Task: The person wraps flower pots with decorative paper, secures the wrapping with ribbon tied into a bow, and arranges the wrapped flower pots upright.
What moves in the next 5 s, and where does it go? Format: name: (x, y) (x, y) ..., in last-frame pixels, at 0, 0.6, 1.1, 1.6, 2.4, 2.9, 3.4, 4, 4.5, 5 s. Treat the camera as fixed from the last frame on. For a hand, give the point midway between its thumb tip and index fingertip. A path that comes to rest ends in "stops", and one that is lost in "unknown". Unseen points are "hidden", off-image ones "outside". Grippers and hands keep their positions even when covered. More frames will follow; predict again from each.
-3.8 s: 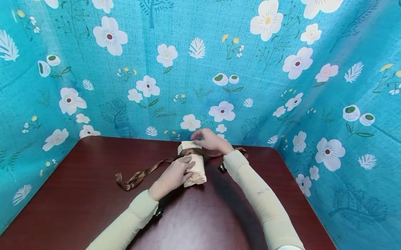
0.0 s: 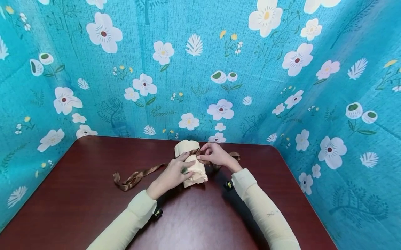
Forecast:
left hand: (198, 167) (199, 168) (199, 168) (199, 167) (198, 167) (197, 166) (196, 167) (196, 165) (188, 155) (177, 158)
right hand: (203, 155) (207, 153) (204, 153) (212, 158) (217, 151) (248, 151) (242, 165) (202, 157) (205, 160) (205, 160)

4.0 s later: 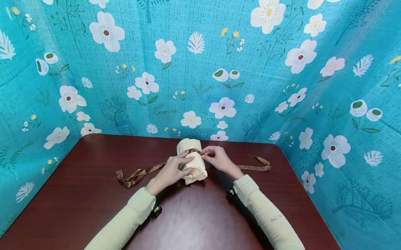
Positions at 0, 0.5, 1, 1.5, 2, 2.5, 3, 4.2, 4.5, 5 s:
left hand: (197, 163) (190, 153) (179, 156) (170, 164) (186, 162) (176, 162) (173, 162) (159, 167) (155, 172) (174, 165)
right hand: (204, 155) (207, 158) (206, 158) (206, 158) (205, 155) (207, 157) (211, 157) (216, 163) (221, 173) (228, 169)

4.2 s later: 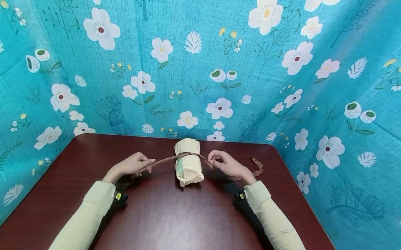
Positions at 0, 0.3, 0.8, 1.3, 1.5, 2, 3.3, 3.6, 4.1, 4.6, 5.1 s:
brown satin ribbon: (187, 153) (188, 155) (194, 155) (196, 155) (196, 154) (196, 151) (189, 152) stops
left hand: (155, 168) (151, 173) (170, 166) (171, 169) (174, 159) (186, 153) (151, 139) (147, 138) (153, 126) (166, 126) (183, 136)
right hand: (213, 164) (218, 174) (225, 170) (223, 155) (221, 153) (219, 150) (220, 150) (219, 153) (214, 152) (212, 150) (208, 150)

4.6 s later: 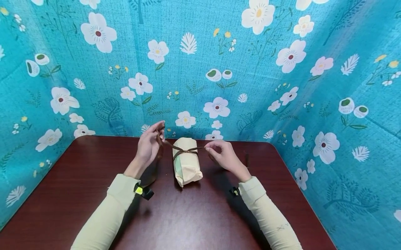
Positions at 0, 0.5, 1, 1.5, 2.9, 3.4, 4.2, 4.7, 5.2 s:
brown satin ribbon: (184, 151) (186, 150) (189, 149) (193, 147) (182, 148) stops
left hand: (164, 125) (181, 135) (191, 141) (196, 149) (186, 143) (184, 145) (176, 144) (177, 138) (177, 136)
right hand: (209, 149) (206, 148) (205, 145) (203, 142) (190, 144) (184, 148) (183, 153) (184, 153) (188, 147)

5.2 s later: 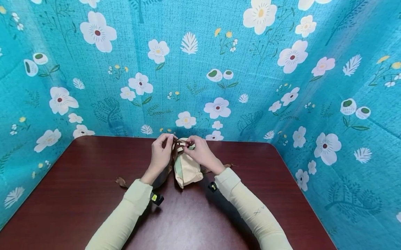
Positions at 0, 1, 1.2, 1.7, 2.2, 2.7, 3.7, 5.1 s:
brown satin ribbon: (180, 147) (182, 146) (181, 147) (186, 146) (188, 147) (190, 148) (192, 149) (194, 148)
right hand: (189, 147) (189, 146) (190, 150) (196, 147) (201, 143) (201, 144) (205, 151) (211, 144)

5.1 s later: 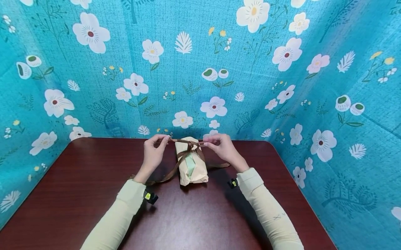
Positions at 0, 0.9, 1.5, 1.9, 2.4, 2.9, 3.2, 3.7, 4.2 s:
flower pot wrapped in cream paper: (191, 161) (191, 161) (191, 161) (191, 161) (191, 161) (189, 161) (189, 162) (187, 153) (185, 149)
brown satin ribbon: (190, 147) (189, 152) (188, 154) (189, 154) (188, 153) (188, 152) (187, 153) (185, 153) (184, 161)
left hand: (172, 137) (162, 148) (156, 158) (157, 161) (175, 155) (184, 159) (185, 161) (186, 155) (184, 154)
right hand: (208, 143) (219, 151) (224, 159) (227, 160) (212, 156) (198, 161) (196, 161) (194, 152) (193, 153)

